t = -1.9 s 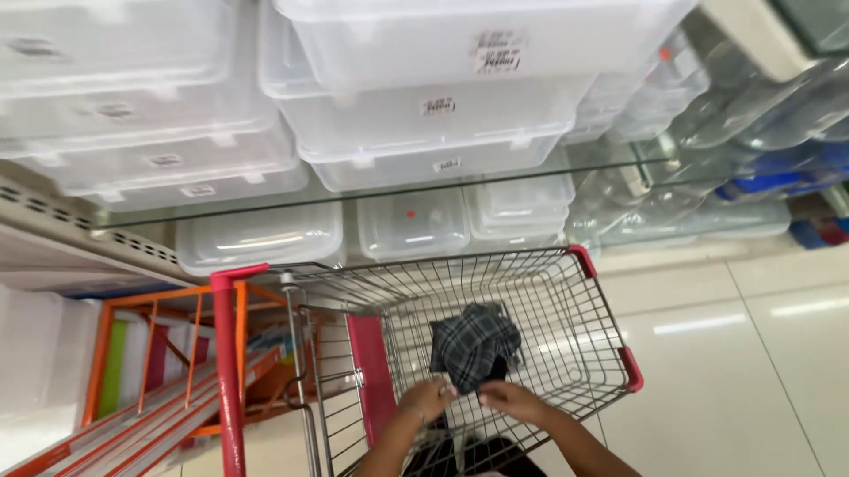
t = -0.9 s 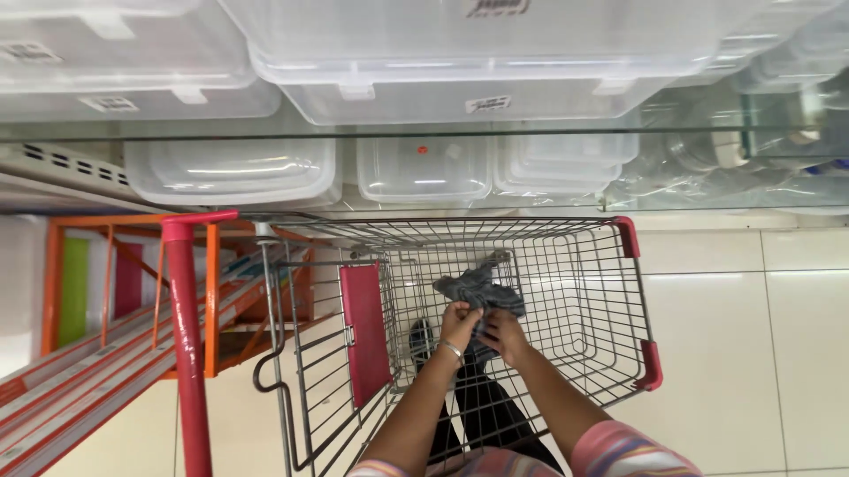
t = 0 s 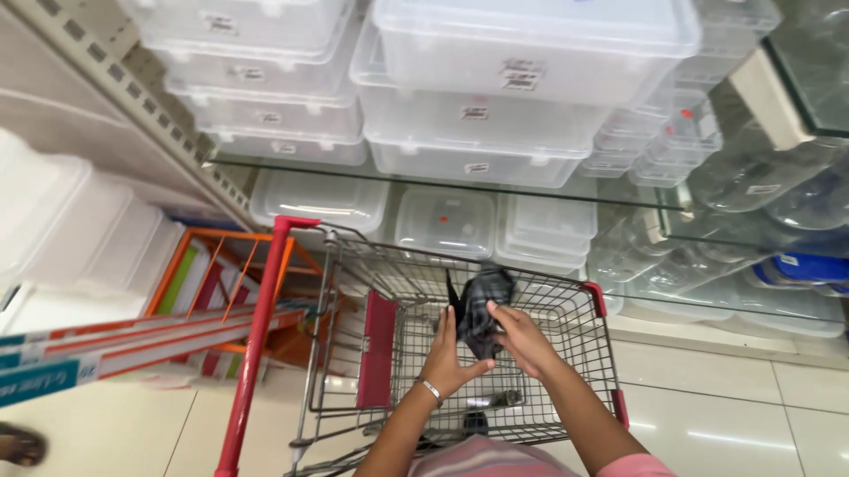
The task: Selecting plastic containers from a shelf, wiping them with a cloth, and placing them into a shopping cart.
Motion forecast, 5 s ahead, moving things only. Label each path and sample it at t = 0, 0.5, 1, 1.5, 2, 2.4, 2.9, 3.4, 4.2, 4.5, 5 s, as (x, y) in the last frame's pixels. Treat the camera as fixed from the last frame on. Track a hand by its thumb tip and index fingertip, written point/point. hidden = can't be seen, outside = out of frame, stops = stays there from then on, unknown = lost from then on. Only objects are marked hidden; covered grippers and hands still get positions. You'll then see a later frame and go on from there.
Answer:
dark plaid cloth: (480, 307) (421, 313) (350, 340) (344, 322) (349, 323) (333, 323) (365, 315) stops
translucent lidded container with blue cross mark: (533, 42) (533, 42) (533, 42) (533, 42) (533, 42) (533, 42) (533, 42) (533, 6) outside (536, 58) (523, 336)
left hand: (493, 363)/(450, 306) (454, 365)/(433, 334) (312, 368)/(308, 362) (344, 373)/(327, 358) (345, 370)/(329, 355) (340, 366)/(299, 346) (399, 187)/(367, 143) (445, 61)/(431, 4) (390, 1)/outside (389, 136)/(374, 94) (436, 375)/(429, 335)
right hand: (492, 306)/(477, 316) (429, 305)/(442, 315) (343, 265)/(347, 274) (319, 323)/(326, 319) (319, 321)/(325, 316) (329, 307)/(324, 276) (509, 101)/(519, 55) (526, 73)/(547, 12) (669, 6)/(663, 19) (690, 120)/(690, 95) (625, 349)/(622, 352)

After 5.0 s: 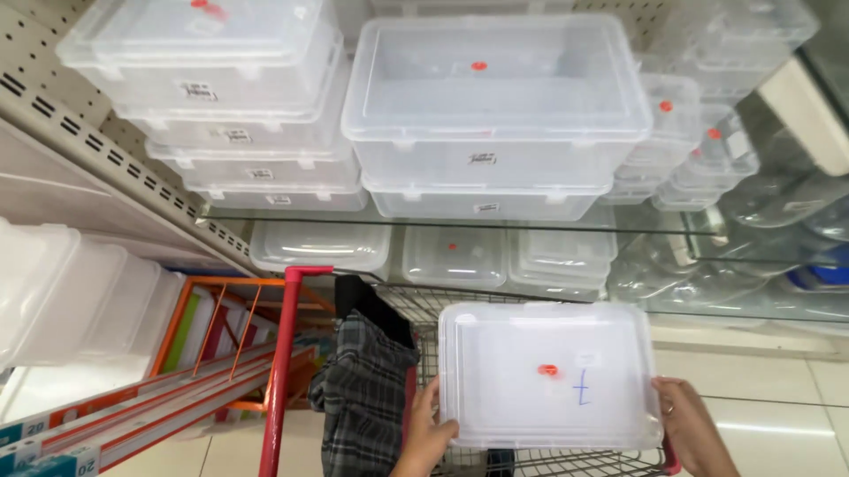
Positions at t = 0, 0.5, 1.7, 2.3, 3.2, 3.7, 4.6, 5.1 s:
translucent lidded container with blue cross mark: (547, 374) (506, 411) (500, 418) (500, 418) hidden hidden hidden hidden
clear lidded container with red sticker: (491, 99) (491, 99) (491, 99) (505, 160) (494, 397) (492, 390) (501, 429) (501, 429)
translucent lidded container with red sticker and black mark: (484, 203) (484, 203) (484, 203) (484, 203) (484, 203) (484, 203) (474, 138) (484, 191)
left hand: (454, 421)/(444, 374) (451, 435)/(442, 415) (356, 173)/(337, 153) (347, 226)/(346, 205) (422, 430)/(412, 410) (423, 380)/(404, 361) (387, 181)/(347, 168) (354, 218)/(354, 208)
right hand: (658, 382)/(654, 383) (573, 427)/(577, 424) (681, 160)/(678, 144) (679, 210)/(676, 192) (584, 435)/(588, 420) (567, 386)/(576, 374) (598, 182)/(595, 172) (639, 214)/(619, 218)

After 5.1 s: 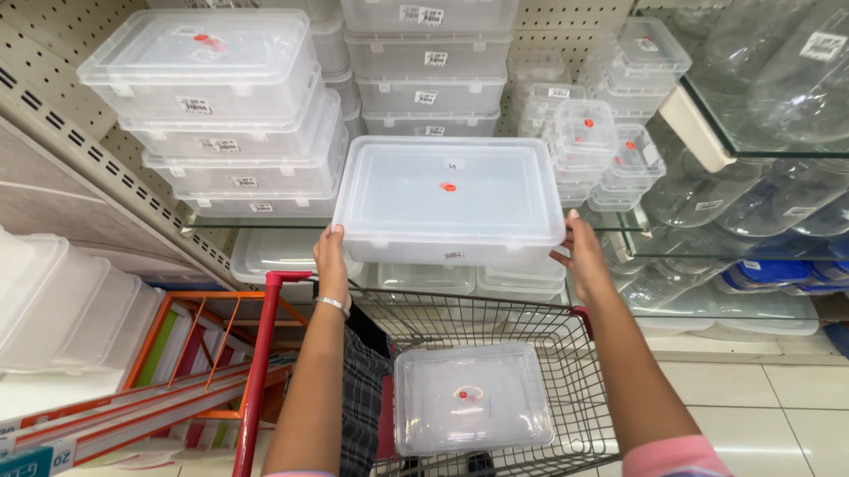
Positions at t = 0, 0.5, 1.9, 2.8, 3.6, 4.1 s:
dark plaid cloth: (362, 391) (362, 391) (337, 384) (503, 214) (418, 171) (449, 187)
translucent lidded container with red sticker and black mark: (448, 201) (466, 291) (461, 379) stops
left hand: (337, 228)/(337, 222) (381, 361)/(359, 319) (317, 360)/(314, 343) (394, 215)/(394, 200) (400, 201)/(368, 160) (399, 202)/(366, 161)
right hand: (574, 213)/(562, 219) (585, 334)/(585, 311) (390, 393)/(383, 379) (491, 192)/(511, 185) (374, 175)/(381, 159) (409, 195)/(415, 173)

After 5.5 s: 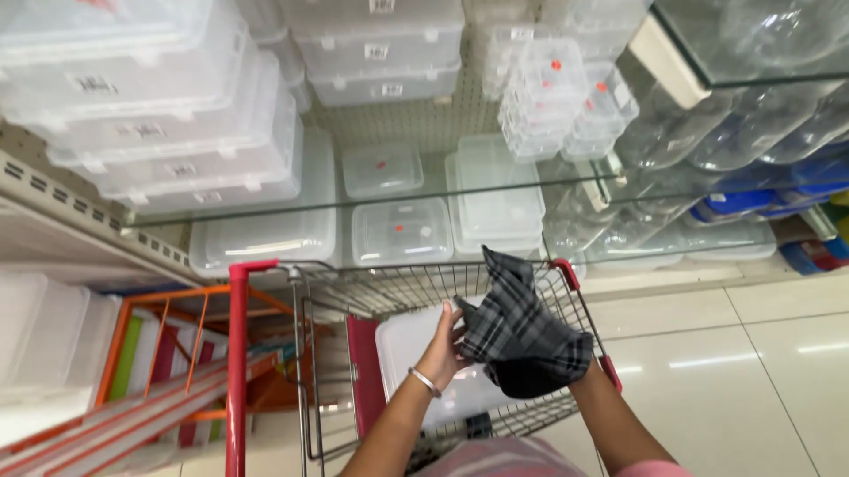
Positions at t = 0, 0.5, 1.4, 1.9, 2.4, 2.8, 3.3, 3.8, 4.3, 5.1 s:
dark plaid cloth: (521, 334) (490, 388) (539, 359) (461, 364) (445, 401) (539, 356) (458, 354) (547, 358) (565, 410) (533, 277)
translucent lidded container with red sticker and black mark: (431, 364) (431, 364) (454, 368) (467, 374) (474, 377) (463, 376) (468, 368) (462, 366) (464, 364) (417, 207)
left hand: (442, 305)/(462, 312) (481, 344)/(477, 368) (390, 384)/(369, 375) (388, 405)/(381, 394) (392, 409)/(388, 404) (389, 406)/(385, 401) (391, 404)/(387, 397) (392, 399)/(386, 390) (396, 398)/(384, 394) (311, 251)/(302, 242)
right hand: (530, 336)/(522, 316) (517, 331)/(502, 331) (506, 329)/(514, 307) (428, 369)/(421, 344) (413, 420)/(397, 395) (503, 338)/(507, 312) (427, 362)/(415, 338) (523, 329)/(532, 304) (548, 360)/(557, 362) (544, 214)/(540, 212)

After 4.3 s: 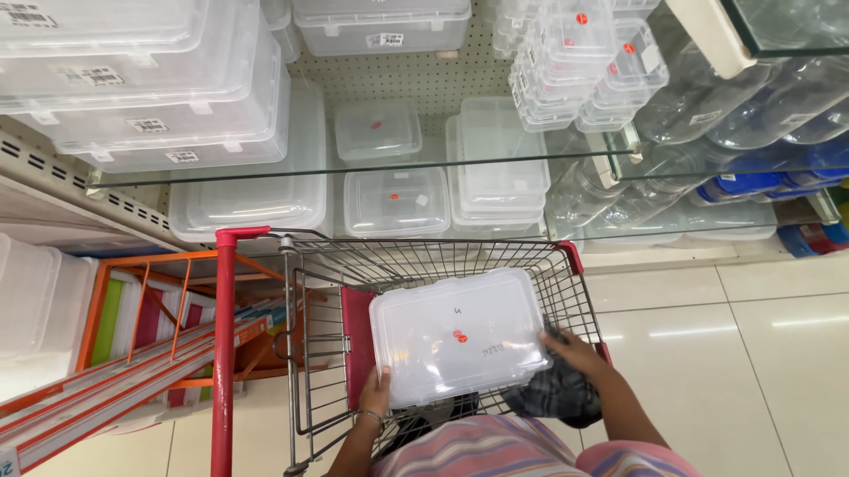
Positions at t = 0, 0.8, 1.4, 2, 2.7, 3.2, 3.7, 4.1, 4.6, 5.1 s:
dark plaid cloth: (557, 384) (542, 255) (520, 236) (483, 219) (528, 346) (530, 372) (525, 367) (461, 346) (520, 370) (523, 360)
clear lidded container with red sticker: hidden (453, 344) (453, 344) (453, 344) (449, 336) (456, 344) (459, 335) (458, 324) (455, 335) (451, 341)
translucent lidded container with red sticker and black mark: (458, 337) (423, 174) (419, 130) (402, 86) (391, 115) stops
left hand: (387, 368)/(376, 363) (302, 219)/(292, 208) (359, 212)/(287, 200) (374, 186)/(314, 147) (406, 350)/(384, 340) (407, 378)/(395, 385) (418, 371)/(397, 360) (415, 359)/(384, 341) (436, 367)/(384, 348) (432, 362)/(375, 353)
right hand: (544, 336)/(552, 337) (560, 188)/(554, 185) (532, 208)/(565, 183) (467, 183)/(496, 140) (512, 305)/(528, 282) (518, 344)/(535, 322) (509, 334)/(521, 325) (424, 361)/(412, 338) (487, 344)/(491, 326) (496, 328)/(502, 311)

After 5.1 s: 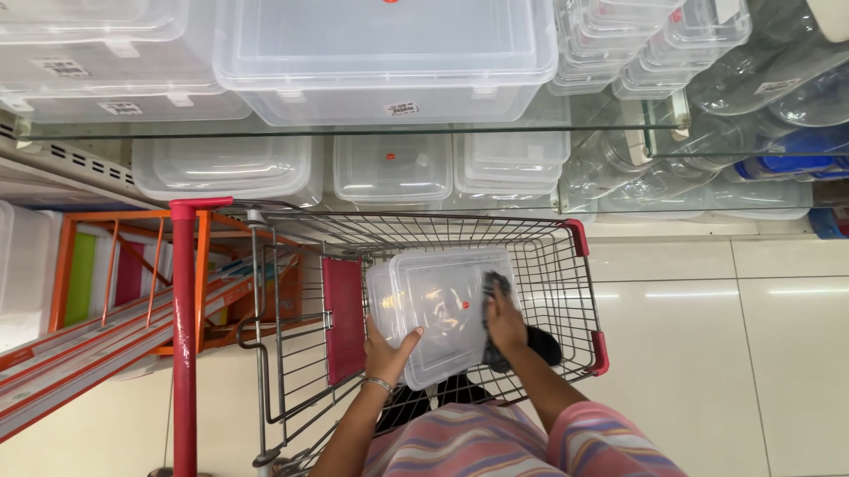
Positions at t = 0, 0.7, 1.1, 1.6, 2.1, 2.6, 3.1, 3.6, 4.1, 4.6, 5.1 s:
dark plaid cloth: (515, 331) (468, 288) (514, 296) (522, 357) (560, 327) (526, 189) (517, 146) (509, 184) (517, 341) (507, 350) (515, 332)
translucent lidded container with blue cross mark: hidden hidden hidden hidden hidden (423, 320) (423, 320) (423, 320) (434, 303) (449, 321) (433, 300)
clear lidded container with red sticker: (442, 313) (435, 300) (432, 310) (406, 313) (408, 228) (415, 15) outside (411, 44) stops
left hand: (421, 332)/(363, 317) (424, 331)/(365, 318) (417, 346)/(359, 326) (355, 345)/(310, 330) (217, 287)/(238, 249) (197, 66)/(188, 17) (274, 25)/outside (292, 79)/(187, 41) (391, 308)/(373, 296) (400, 337)/(386, 346) (373, 313)/(346, 293)
right hand: (490, 298)/(498, 280) (426, 278)/(422, 252) (486, 265)/(492, 250) (515, 319)/(510, 312) (573, 304)/(570, 255) (555, 127)/(573, 90) (539, 52)/(572, 41) (534, 126)/(562, 103) (504, 304)/(516, 294) (498, 315)/(515, 306) (506, 290)/(503, 289)

